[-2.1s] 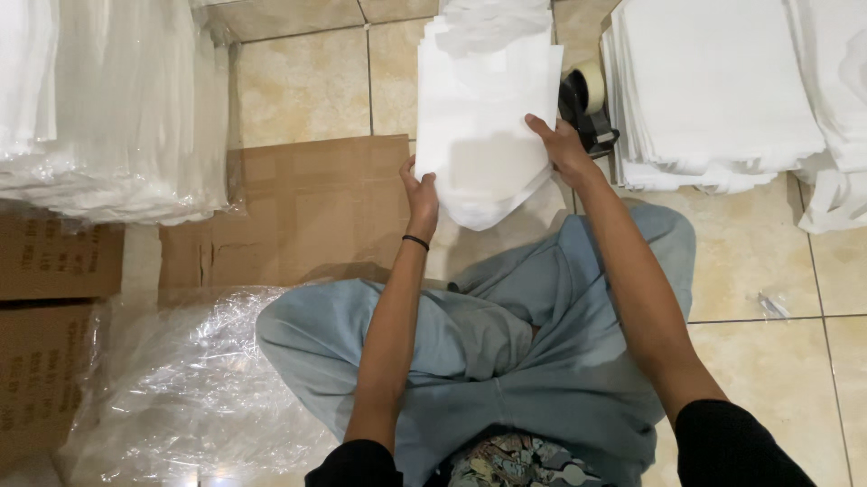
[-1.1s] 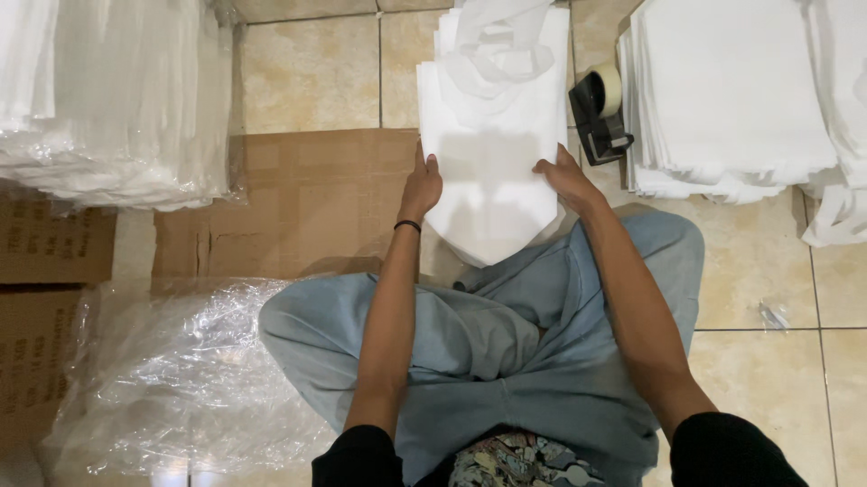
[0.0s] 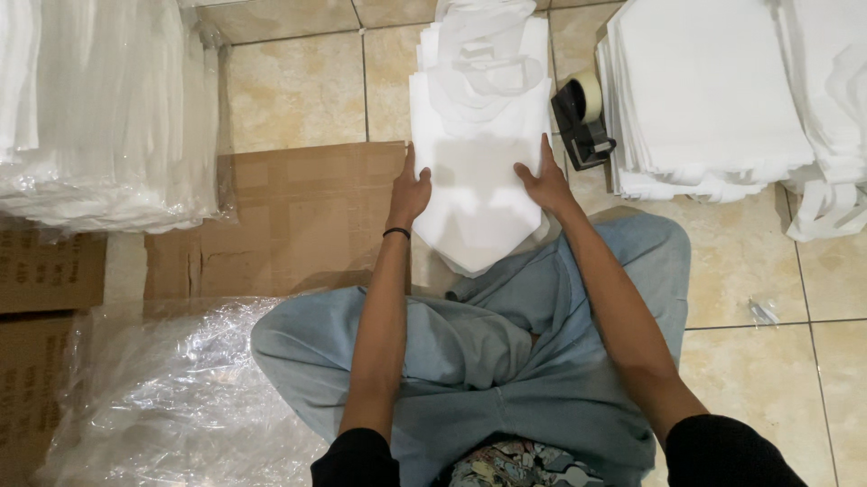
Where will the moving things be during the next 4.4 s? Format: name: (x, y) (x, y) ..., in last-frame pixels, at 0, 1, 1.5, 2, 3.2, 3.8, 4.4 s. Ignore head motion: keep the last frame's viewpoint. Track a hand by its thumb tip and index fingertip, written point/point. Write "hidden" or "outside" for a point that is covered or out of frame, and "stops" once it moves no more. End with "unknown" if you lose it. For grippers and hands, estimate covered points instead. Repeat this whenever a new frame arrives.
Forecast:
stack of white tote bags: (480, 152) (475, 153) (476, 154) (471, 158) (329, 164) stops
left hand: (425, 171)/(410, 146) (409, 230)/(424, 172) (411, 237)/(426, 177) (424, 199)/(416, 185) (318, 254)/(285, 186) (309, 241)/(294, 180) (318, 246)/(300, 185)
right hand: (514, 164)/(545, 135) (518, 241)/(517, 169) (509, 200)/(550, 166) (509, 203)/(525, 188) (401, 213)/(374, 143) (401, 202)/(373, 148) (405, 205)/(376, 146)

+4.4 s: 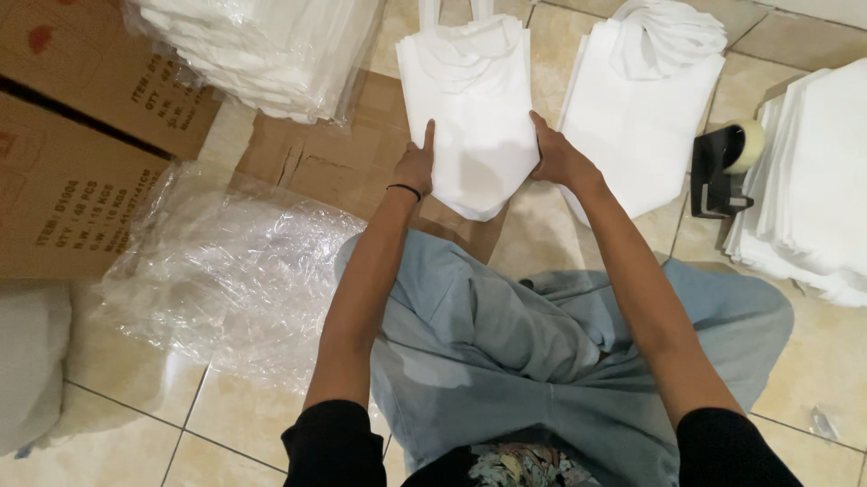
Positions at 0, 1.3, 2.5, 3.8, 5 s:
stack of white tote bags: (637, 119) (643, 126) stops
left hand: (418, 185)/(428, 121) (571, 210)/(594, 187) (594, 196)/(599, 194) (598, 200)/(611, 188) (555, 162)/(564, 151)
right hand: (532, 178)/(530, 111) (627, 219)/(633, 188) (617, 223)/(619, 214) (639, 206)/(638, 203) (619, 220)/(617, 220)

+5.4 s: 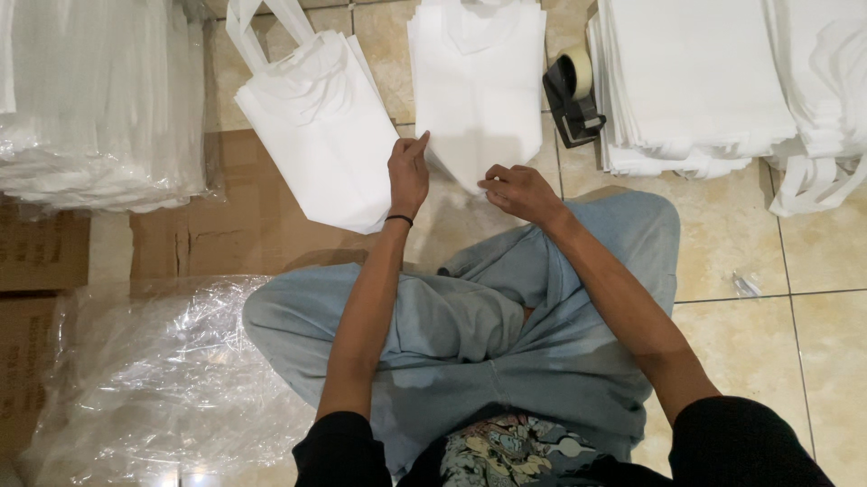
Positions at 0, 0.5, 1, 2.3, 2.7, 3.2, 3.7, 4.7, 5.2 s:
left hand: (417, 150)/(426, 133) (421, 149)/(420, 131) (426, 144)/(424, 134) (427, 143)/(415, 129) (425, 142)/(413, 128) (425, 140)/(414, 126) (458, 177)/(454, 148) (463, 170)/(473, 165) (467, 169)/(474, 164)
right hand: (487, 187)/(483, 188) (487, 190)/(486, 189) (492, 185)/(494, 187) (491, 188)/(485, 191) (495, 186)/(486, 181) (494, 187)/(483, 186) (494, 172)/(486, 164) (485, 183)/(485, 181) (490, 171)/(486, 168)

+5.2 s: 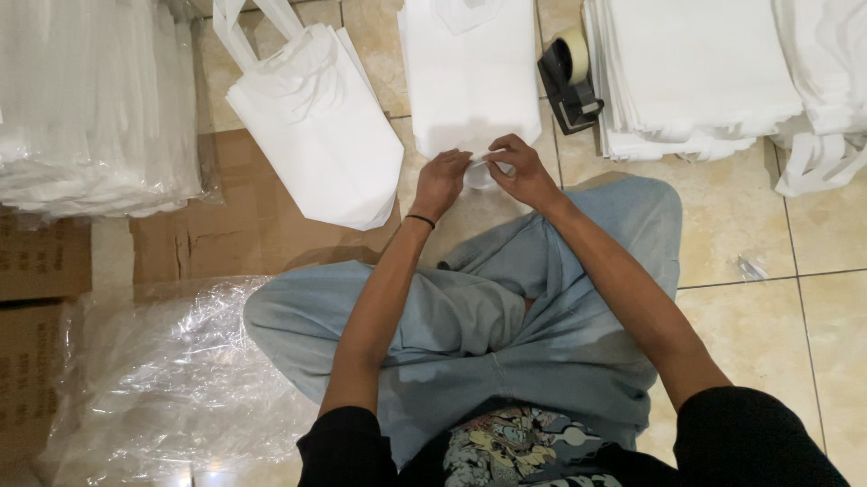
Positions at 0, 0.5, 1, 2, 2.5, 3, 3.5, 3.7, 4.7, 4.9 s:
left hand: (465, 162)/(472, 157) (461, 167)/(474, 153) (469, 166)/(479, 142) (474, 184)/(474, 181) (472, 175)/(472, 175) (475, 171)/(477, 156) (476, 168)/(475, 157) (475, 166)/(465, 169) (441, 133)/(417, 110) (469, 181)/(475, 160)

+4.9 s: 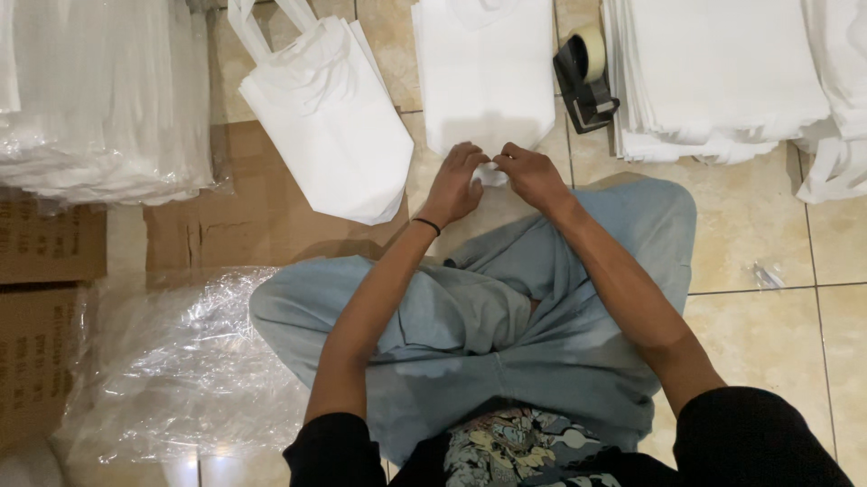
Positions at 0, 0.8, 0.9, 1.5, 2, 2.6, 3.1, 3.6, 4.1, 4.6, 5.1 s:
left hand: (477, 178)/(485, 157) (486, 151)/(486, 144) (486, 153)/(489, 147) (488, 159)/(492, 153) (486, 160)/(493, 154) (494, 187)/(496, 172) (490, 180)/(494, 174) (491, 181)/(484, 180) (491, 191)/(483, 182) (437, 170)/(439, 106) (438, 165)/(438, 105)
right hand: (507, 167)/(500, 170) (496, 175)/(501, 174) (496, 168)/(503, 167) (505, 160)/(504, 159) (504, 170)/(504, 146) (505, 162)/(501, 156) (505, 166)/(499, 165) (505, 183)/(501, 178) (506, 188)/(502, 181) (544, 149)/(553, 91) (541, 139)/(541, 88)

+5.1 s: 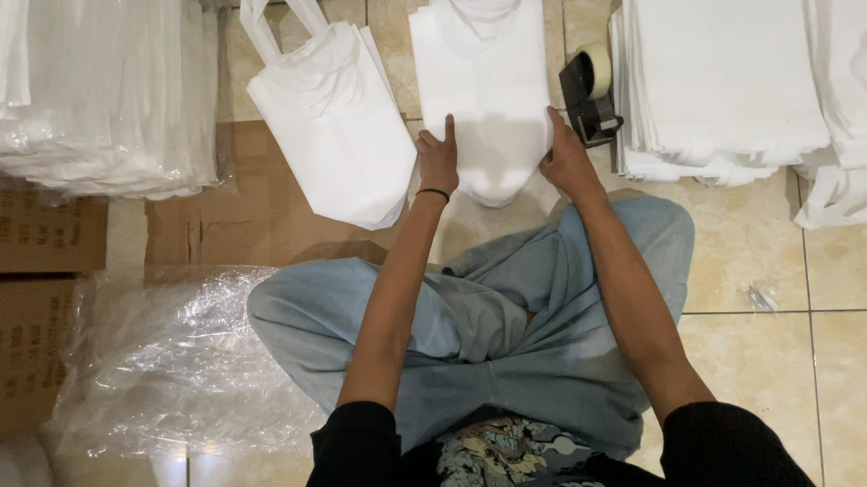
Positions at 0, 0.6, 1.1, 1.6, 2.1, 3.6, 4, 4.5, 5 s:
stack of white tote bags: (335, 127) (335, 127) (335, 127) (335, 127) (335, 127) (355, 127) (365, 133) stops
stack of white tote bags: (482, 99) (485, 101) (486, 105) (484, 108) (484, 106) (482, 93) (500, 95) stops
left hand: (442, 174)/(446, 116) (457, 153)/(432, 107) (433, 46)/(414, 2) (436, 18)/outside (430, 16)/outside (341, 8)/outside (269, 47)/(224, 18) (289, 41)/(288, 15) (331, 88)/(323, 79)
right hand: (546, 154)/(548, 105) (543, 159)/(550, 106) (542, 29)/outside outside (506, 5)/outside (483, 53)/(488, 41) (490, 59)/(495, 57) (488, 58)/(492, 45) (482, 67)/(493, 52)

